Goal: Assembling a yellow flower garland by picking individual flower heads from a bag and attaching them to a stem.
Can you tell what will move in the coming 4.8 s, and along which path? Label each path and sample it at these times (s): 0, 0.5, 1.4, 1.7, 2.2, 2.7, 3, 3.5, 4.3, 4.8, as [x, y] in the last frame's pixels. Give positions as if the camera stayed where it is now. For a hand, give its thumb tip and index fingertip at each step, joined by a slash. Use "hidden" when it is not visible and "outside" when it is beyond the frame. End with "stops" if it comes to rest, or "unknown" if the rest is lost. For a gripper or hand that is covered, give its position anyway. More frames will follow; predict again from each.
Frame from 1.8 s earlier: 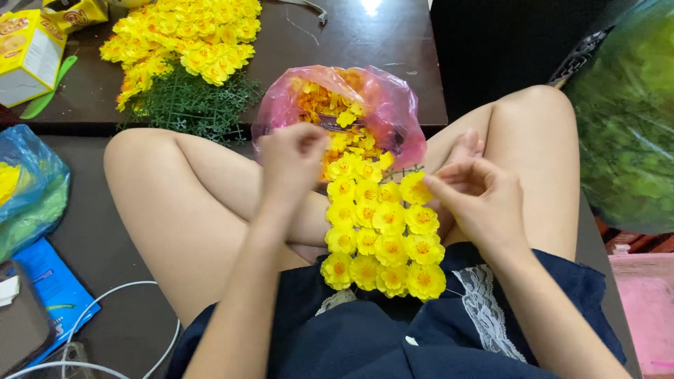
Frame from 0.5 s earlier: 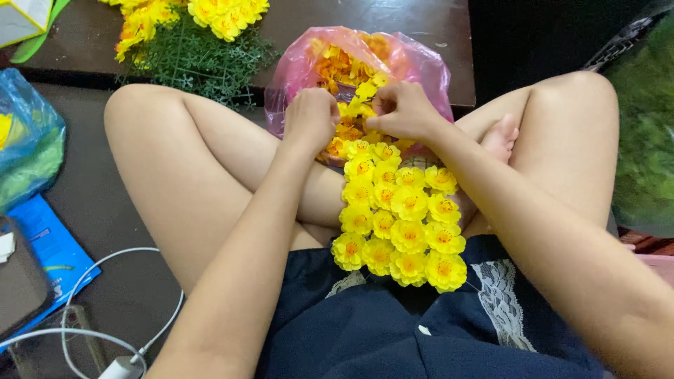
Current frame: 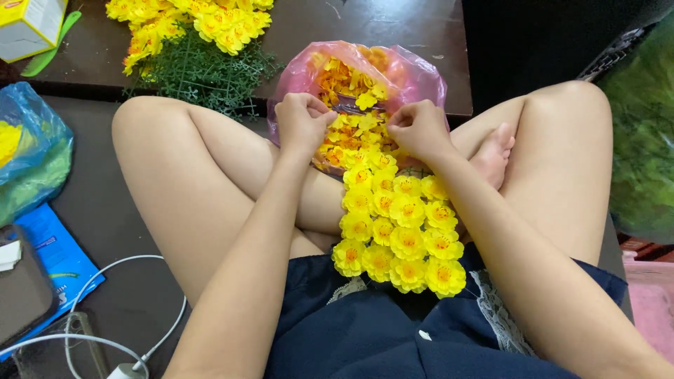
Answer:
yellow flower garland: [396, 226] [396, 226] [396, 226] [396, 226] [396, 226] [396, 226] [396, 226] [396, 226] [403, 255] [406, 261]
small yellow flower head: hidden hidden hidden hidden [365, 123] [366, 124] [367, 123] [369, 104] [385, 167] [401, 180]
left hand: [331, 117]/[325, 113] [335, 130]/[346, 116] [340, 135]/[344, 127] [342, 117]/[344, 119] [357, 105]/[355, 105] [361, 112]/[364, 107] [361, 113]/[367, 110] [358, 111]/[353, 95] [350, 160]/[354, 160] [351, 177]/[349, 170]
right hand: [397, 130]/[390, 128] [396, 139]/[389, 131] [377, 153]/[373, 144] [372, 151]/[373, 149] [376, 123]/[376, 118] [375, 122]/[376, 118] [375, 124]/[377, 123] [363, 121]/[376, 92] [383, 181]/[382, 165] [403, 191]/[395, 177]

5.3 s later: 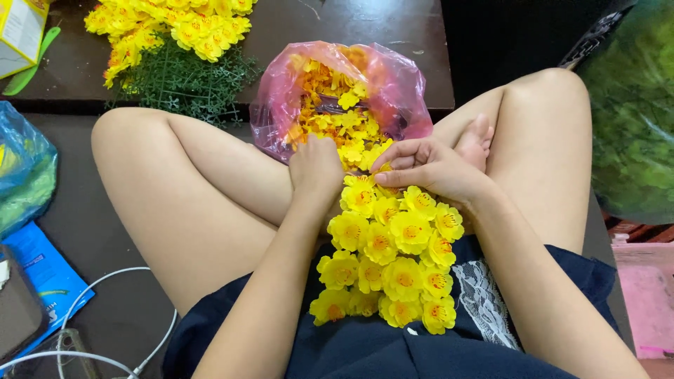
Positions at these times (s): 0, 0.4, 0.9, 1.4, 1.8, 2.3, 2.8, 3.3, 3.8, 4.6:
small yellow flower head: [382, 169] [386, 166] [387, 168] [382, 170] [381, 171] [389, 140] [392, 105] [400, 112] [389, 118] [395, 120]
left hand: [328, 162]/[328, 157] [337, 144]/[332, 150] [363, 146]/[360, 137] [362, 121]/[361, 128] [360, 127]/[358, 112] [361, 124]/[360, 121] [360, 115]/[365, 124] [374, 130]/[360, 111] [367, 129]/[364, 119] [375, 131]/[368, 116]
right hand: [384, 180]/[378, 167] [386, 177]/[381, 163] [387, 179]/[382, 165] [378, 183]/[373, 165] [375, 183]/[371, 170] [391, 160]/[382, 142] [380, 121]/[387, 97] [383, 130]/[397, 106] [374, 129]/[387, 113] [380, 132]/[390, 114]

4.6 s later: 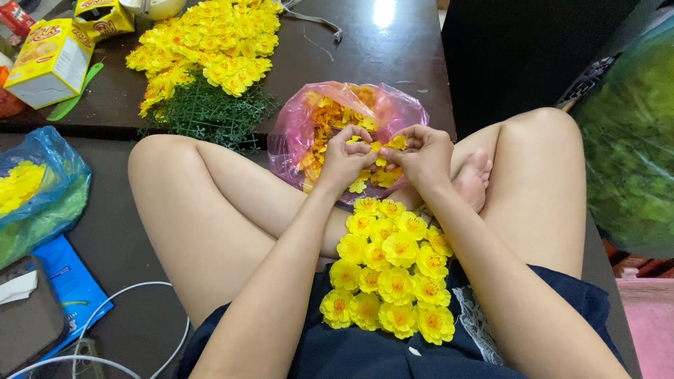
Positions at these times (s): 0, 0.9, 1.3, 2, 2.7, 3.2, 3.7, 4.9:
left hand: [379, 153]/[372, 139] [384, 147]/[381, 154] [381, 144]/[380, 151] [380, 140]/[379, 152] [373, 149]/[378, 156] [372, 145]/[380, 155] [383, 148]/[380, 158] [376, 142]/[377, 153]
right hand: [383, 153]/[393, 137] [389, 131]/[396, 132] [386, 137]/[395, 131] [388, 135]/[395, 133] [383, 154]/[392, 139] [384, 151]/[391, 138] [390, 144]/[393, 137] [382, 150]/[392, 137]

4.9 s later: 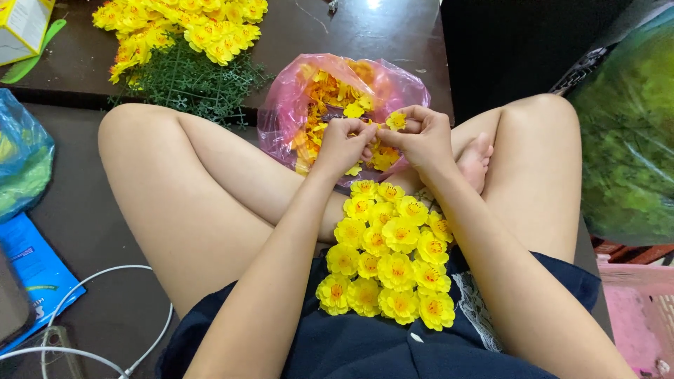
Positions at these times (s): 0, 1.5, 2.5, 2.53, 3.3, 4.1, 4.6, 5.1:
small yellow flower head: [396, 121] [401, 116] [399, 120] [400, 120] [433, 107] [398, 118] [400, 122] [404, 117]
yellow petal layer: [375, 126] [375, 122] [376, 126] [375, 125] [400, 110] [370, 128] [374, 133] [380, 129]
left hand: [376, 125]/[376, 137] [377, 124]/[377, 134] [376, 128]/[376, 138] [373, 128]/[376, 139] [336, 135]/[339, 146] [372, 127]/[361, 117] [377, 119]/[375, 112] [370, 127]/[380, 132]
right hand: [383, 133]/[393, 120] [383, 122]/[392, 116] [376, 136]/[388, 118] [377, 135]/[390, 119] [410, 112]/[430, 102] [377, 129]/[390, 117] [375, 134]/[390, 120] [381, 128]/[396, 112]

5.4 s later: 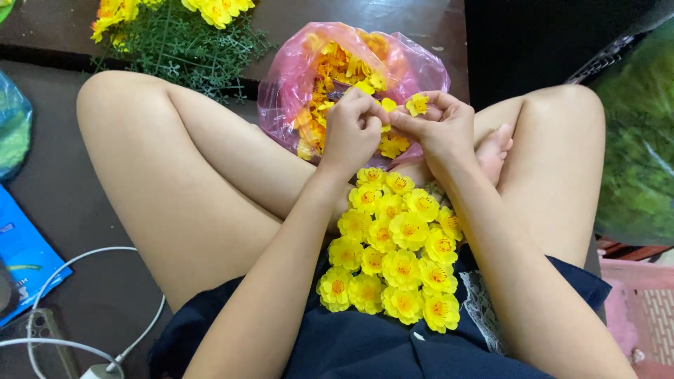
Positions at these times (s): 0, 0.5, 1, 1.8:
left hand: [373, 118]/[387, 124] [390, 105]/[385, 112] [391, 102]/[386, 110] [393, 111]/[388, 113]
right hand: [393, 115]/[408, 99] [400, 111]/[410, 95] [398, 112]/[408, 92] [406, 110]/[416, 92]

